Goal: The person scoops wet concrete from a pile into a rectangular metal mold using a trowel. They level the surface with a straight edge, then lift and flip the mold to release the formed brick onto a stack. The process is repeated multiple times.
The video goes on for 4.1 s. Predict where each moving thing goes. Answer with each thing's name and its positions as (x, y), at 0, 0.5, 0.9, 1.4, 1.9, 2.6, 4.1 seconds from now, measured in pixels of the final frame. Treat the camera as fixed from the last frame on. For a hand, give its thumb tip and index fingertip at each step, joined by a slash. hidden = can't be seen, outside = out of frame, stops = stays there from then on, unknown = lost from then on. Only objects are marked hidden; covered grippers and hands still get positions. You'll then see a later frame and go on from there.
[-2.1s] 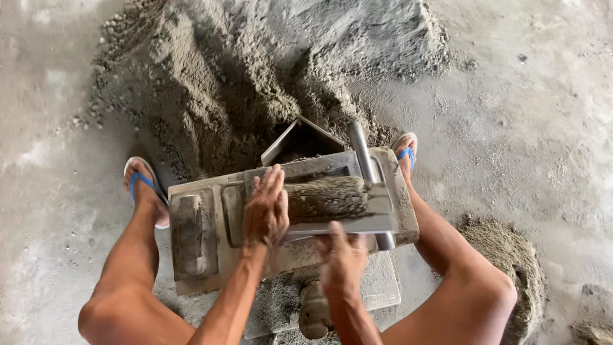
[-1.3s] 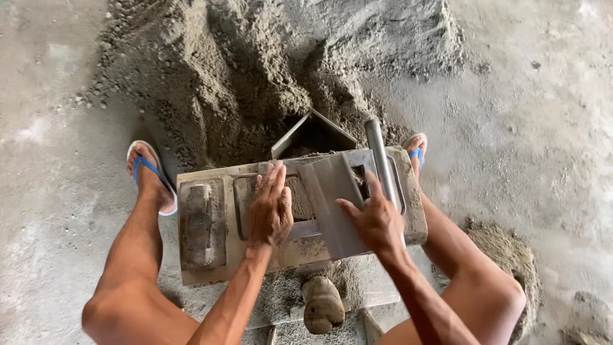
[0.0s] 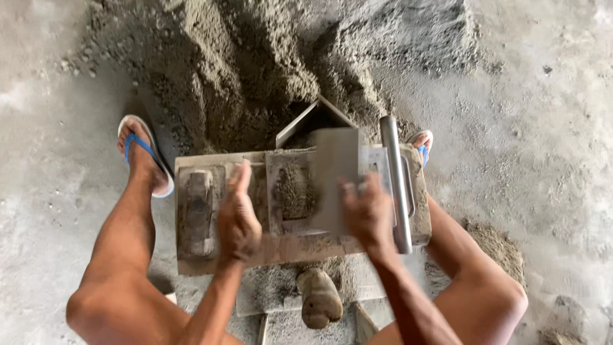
rectangular metal mold with handles: (311, 194) (315, 194) (336, 192) (331, 194) (329, 194) (344, 195) (344, 195)
flat metal scraper: (337, 180) (350, 197) (412, 171) (418, 181) (381, 193) (416, 184) (536, 328)
left hand: (243, 201)/(248, 168) (288, 189)/(288, 162) (299, 189)/(299, 163) (296, 188)/(297, 162) (292, 196)/(295, 168) (356, 165)/(364, 155) (315, 172)/(323, 159)
right hand: (336, 187)/(352, 189) (352, 205)/(374, 210) (420, 176)/(432, 182) (421, 189)/(440, 189) (376, 200)/(393, 196) (425, 188)/(441, 173) (369, 196)/(371, 191)

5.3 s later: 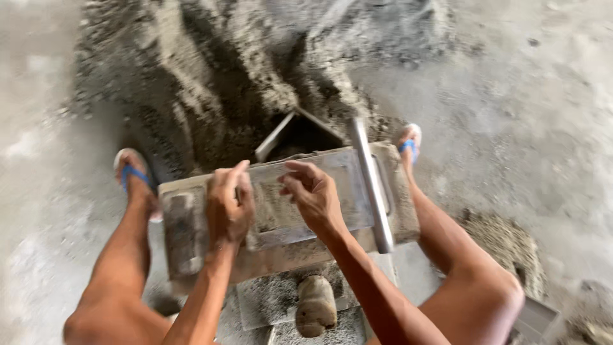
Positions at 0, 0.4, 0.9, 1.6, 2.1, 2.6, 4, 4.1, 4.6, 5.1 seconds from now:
steel pipe: (372, 184) (372, 184) (370, 186) (365, 184) (385, 213) (317, 226) (327, 238) (325, 224) (325, 234) (346, 239)
press lid with block handle: (185, 230) (183, 222) (255, 200) (309, 198) (304, 196) (291, 203) (295, 203) (298, 197) stops
left hand: (245, 181)/(247, 168) (201, 219)/(174, 233) (263, 220)/(238, 198) (326, 216)/(312, 191) (333, 211)/(315, 173) (294, 239)/(272, 186) (292, 241)/(273, 189) (294, 242)/(272, 188) (290, 228)/(273, 187) (297, 237)/(273, 187)
right hand: (285, 183)/(287, 168) (232, 218)/(229, 205) (387, 198)/(393, 196) (390, 200)/(386, 199) (383, 196)/(379, 202) (303, 203)/(302, 224) (309, 215)/(315, 248) (315, 213)/(318, 236) (310, 218)/(312, 240) (339, 219)/(331, 241)

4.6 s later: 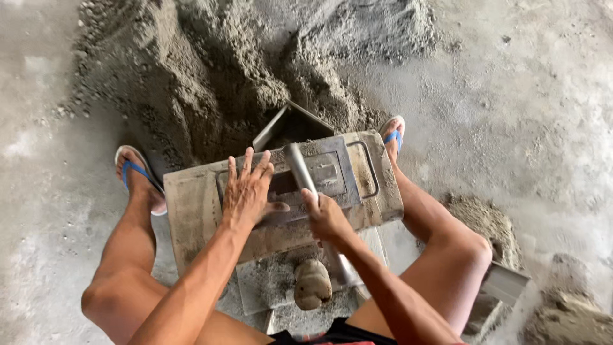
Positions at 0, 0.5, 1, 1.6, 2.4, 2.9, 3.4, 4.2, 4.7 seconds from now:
rectangular metal mold with handles: (297, 182) (297, 182) (303, 192) (310, 233) (316, 283) (317, 270) (315, 259) (308, 262) (308, 262)
steel pipe: (318, 213) (337, 215) (383, 172) (375, 165) stops
press lid with block handle: (292, 182) (294, 185) (302, 190) (312, 234) (316, 292) (328, 325) (320, 329) (330, 303) (212, 215)
left hand: (287, 208)/(271, 172) (294, 216)/(270, 173) (229, 172)/(230, 184) (233, 233)/(240, 254) (248, 244)/(245, 254) (254, 277)/(259, 286) (257, 282)/(255, 282) (347, 328)/(335, 297) (231, 224)/(207, 219)
right hand: (304, 197)/(307, 217) (330, 197)/(324, 218) (377, 177)/(390, 148) (351, 174)/(349, 173) (394, 258)/(387, 259) (382, 245)/(374, 261) (375, 250)/(376, 241) (371, 325)/(371, 292) (223, 213)/(213, 191)

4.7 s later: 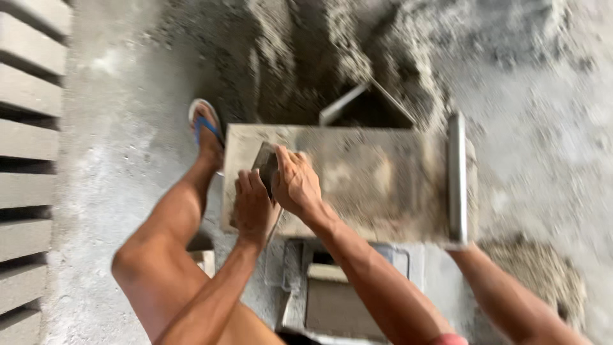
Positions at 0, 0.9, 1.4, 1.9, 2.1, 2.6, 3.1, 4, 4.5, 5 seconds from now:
press lid with block handle: (265, 177) (260, 189) stops
freshly formed concrete brick: (345, 302) (351, 300) (352, 260) hidden hidden hidden hidden outside outside outside
left hand: (280, 192)/(259, 179) (292, 261)/(308, 271) (283, 217)/(303, 226) unknown
right hand: (277, 178)/(273, 153) (426, 280)/(400, 275) (421, 238)/(406, 250) unknown

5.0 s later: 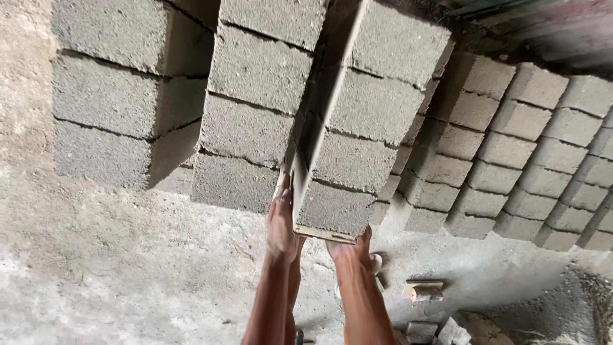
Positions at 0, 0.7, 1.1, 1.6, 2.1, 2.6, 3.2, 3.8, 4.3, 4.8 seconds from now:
freshly formed concrete brick: (334, 208) (343, 192) (343, 192) hidden hidden hidden hidden hidden hidden hidden
left hand: (289, 204)/(287, 184) outside outside outside outside outside outside outside outside outside
right hand: (362, 216)/(349, 211) outside outside outside outside outside outside outside outside outside

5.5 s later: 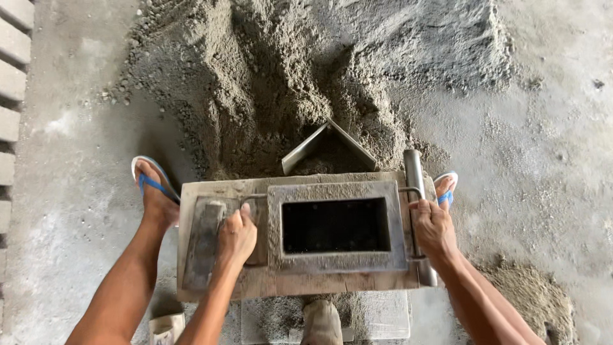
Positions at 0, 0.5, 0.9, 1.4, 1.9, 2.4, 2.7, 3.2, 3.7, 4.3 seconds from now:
cement-coated scoop plate: (305, 148) (313, 129) (287, 51) (315, 78) (274, 145) (284, 135) (281, 106) (283, 121) (304, 145) (331, 194)
cement-coated scoop plate: (352, 144) (340, 125) (377, 65) (352, 73) (346, 129) (342, 146) (354, 119) (390, 117) (388, 138) (339, 236)
left hand: (247, 217)/(249, 228) (307, 138)/(298, 136) (280, 68)/(275, 61) (302, 85)/(299, 93) (268, 157)/(265, 154) (283, 148)/(280, 149) (278, 124)/(275, 125) (283, 158)/(282, 152) (296, 168)/(296, 166) (298, 196)/(310, 191)
right hand: (420, 209)/(408, 215) (343, 136)/(351, 134) (390, 68)/(389, 72) (362, 78)/(362, 82) (352, 131)/(354, 137) (341, 154)/(335, 161) (351, 131)/(346, 142) (388, 138)/(375, 152) (404, 159)/(386, 173) (373, 216)/(375, 215)

